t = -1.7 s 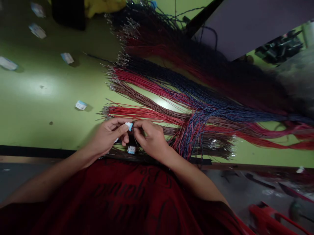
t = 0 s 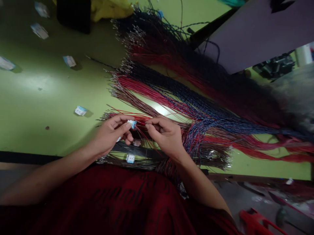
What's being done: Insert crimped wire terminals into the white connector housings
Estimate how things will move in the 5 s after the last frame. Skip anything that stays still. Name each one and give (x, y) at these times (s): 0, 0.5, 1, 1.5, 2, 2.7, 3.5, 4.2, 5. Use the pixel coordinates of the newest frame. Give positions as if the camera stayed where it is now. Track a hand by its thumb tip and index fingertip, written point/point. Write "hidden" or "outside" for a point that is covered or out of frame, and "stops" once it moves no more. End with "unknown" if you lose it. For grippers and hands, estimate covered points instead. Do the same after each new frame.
white and blue connector housing: (132, 124) (133, 124) (133, 126) (133, 127) (134, 128) (133, 126) (134, 133) stops
red crimped wire: (144, 124) (143, 125) (142, 126) (140, 127) (140, 127) (141, 128) (141, 138) stops
blue and black twisted wire pair: hidden hidden hidden hidden hidden (168, 96) (145, 125) (144, 130) (150, 127)
left hand: (137, 122)/(134, 120) (138, 124)/(135, 120) (138, 125)/(135, 122) (138, 126)/(136, 123) (140, 129)/(136, 126) (137, 125)/(135, 123) (138, 130)/(139, 130) (140, 131)/(140, 130) (135, 128)/(136, 127)
right hand: (148, 124)/(145, 126) (147, 126)/(144, 128) (147, 125)/(143, 130) (143, 127)/(140, 131) (142, 127)/(140, 131) (171, 97)/(167, 98) (144, 126)/(142, 129) (146, 129)/(144, 133) (152, 128)/(148, 130)

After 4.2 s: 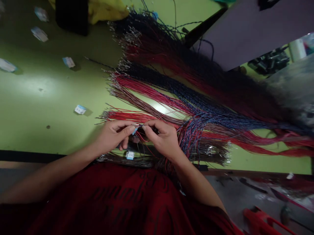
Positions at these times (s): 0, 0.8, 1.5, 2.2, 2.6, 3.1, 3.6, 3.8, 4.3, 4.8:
right hand: (144, 126)/(142, 129) (149, 124)/(146, 126) (138, 132)/(138, 131) (148, 129)/(147, 132) (147, 131)/(145, 133) (145, 131)/(141, 134) (141, 131)/(138, 134) (142, 130)/(141, 133) (141, 133)/(138, 137) (141, 132)/(142, 136)

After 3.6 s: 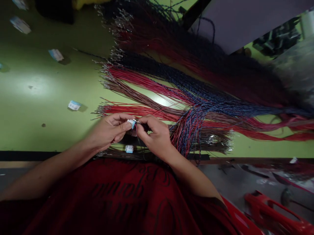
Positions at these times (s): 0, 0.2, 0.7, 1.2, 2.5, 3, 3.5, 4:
white and blue connector housing: (132, 123) (132, 122) (132, 124) (133, 124) (134, 126) (134, 125) (127, 119) (131, 122)
red crimped wire: (137, 131) (138, 129) (137, 131) (138, 132) (139, 132) (138, 132) (134, 124) (137, 128)
right hand: (139, 124)/(136, 127) (140, 123)/(139, 125) (139, 125)/(136, 130) (139, 125)/(140, 128) (142, 127)/(144, 132) (140, 126)/(143, 130) (145, 125)/(147, 129) (145, 124)/(145, 126)

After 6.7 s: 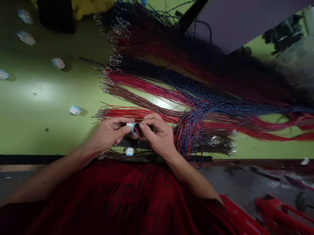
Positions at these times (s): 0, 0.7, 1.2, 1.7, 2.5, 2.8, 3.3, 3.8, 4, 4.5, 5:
white and blue connector housing: (131, 127) (131, 126) (131, 128) (131, 128) (131, 129) (136, 129) (178, 199) hidden hidden hidden hidden
white and blue connector housing: hidden hidden hidden hidden hidden hidden hidden (86, 154) (77, 150) (95, 139) (86, 141)
blue and black twisted wire pair: (139, 124) (140, 125) (137, 126) (137, 126) (137, 127) (144, 130) hidden hidden hidden hidden hidden
black crimped wire: hidden hidden hidden hidden hidden hidden hidden hidden (139, 155) (146, 160) (150, 160)
left hand: (134, 128)/(134, 121) (134, 126)/(134, 122) (135, 130)/(134, 125) (135, 129)/(135, 125) (136, 130)/(136, 127) (133, 125)/(135, 122) (135, 136)/(137, 128) (98, 136)/(94, 136) (80, 134)/(79, 134) (101, 140)/(96, 131) (95, 141)/(89, 133)
right hand: (141, 124)/(139, 127) (142, 125)/(140, 131) (137, 128)/(136, 132) (138, 128)/(134, 131) (138, 128)/(135, 132) (149, 133)/(148, 136) (164, 181)/(163, 185) (140, 157)/(140, 157) (140, 155)/(139, 157) (149, 162)/(146, 165) (153, 161)/(153, 164)

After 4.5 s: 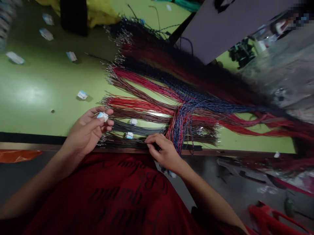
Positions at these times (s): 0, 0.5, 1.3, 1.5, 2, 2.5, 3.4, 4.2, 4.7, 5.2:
white and blue connector housing: (103, 117) (95, 117) (126, 131) (128, 134) (126, 133) (125, 134) (127, 137) stops
black crimped wire: (146, 142) (150, 141) (139, 133) (139, 134) (138, 134) (137, 135) (138, 136) (139, 138) (135, 139) (134, 140)
left hand: (108, 119)/(104, 110) (103, 117)/(98, 111) (130, 134)/(128, 124) (131, 138)/(125, 130) (130, 139)/(127, 126) (128, 139)/(125, 129) (129, 138)/(125, 132) stops
right hand: (149, 143)/(146, 146) (153, 141)/(153, 144) (142, 132)/(139, 134) (142, 134)/(139, 135) (141, 134)/(138, 135) (141, 135)/(138, 137) (142, 136)/(138, 137) (142, 137)/(139, 139) (138, 139)/(136, 142) (138, 140)/(135, 143)

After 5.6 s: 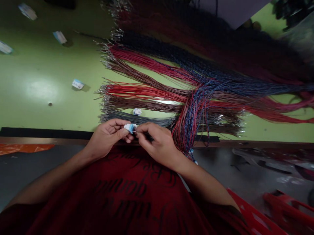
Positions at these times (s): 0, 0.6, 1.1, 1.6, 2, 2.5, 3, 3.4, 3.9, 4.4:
white and blue connector housing: (129, 129) (129, 132) (128, 130) (125, 135) (123, 129) (124, 123) (125, 123) (125, 121) (126, 121) (128, 120)
black crimped wire: (136, 132) (135, 135) (133, 133) (132, 138) hidden hidden hidden hidden hidden hidden
gray crimped wire: hidden hidden hidden (150, 120) (130, 126) (136, 123) (134, 127) (132, 126) (133, 125) (134, 123)
left hand: (132, 129)/(129, 125) (132, 132)/(130, 127) (131, 131)/(130, 127) (126, 135)/(127, 131) (126, 131)/(125, 124) (125, 123)/(125, 118) (127, 124)/(126, 119) (127, 122)/(126, 118) (129, 120)/(128, 117) (130, 119)/(129, 117)
right hand: (139, 132)/(136, 135) (137, 134)/(134, 138) (136, 134)/(133, 137) (154, 123)/(149, 125) (130, 127)/(130, 131) (138, 122)/(136, 126) (137, 128)/(134, 132) (135, 127)/(133, 131) (136, 125)/(132, 130) (136, 124)/(134, 128)

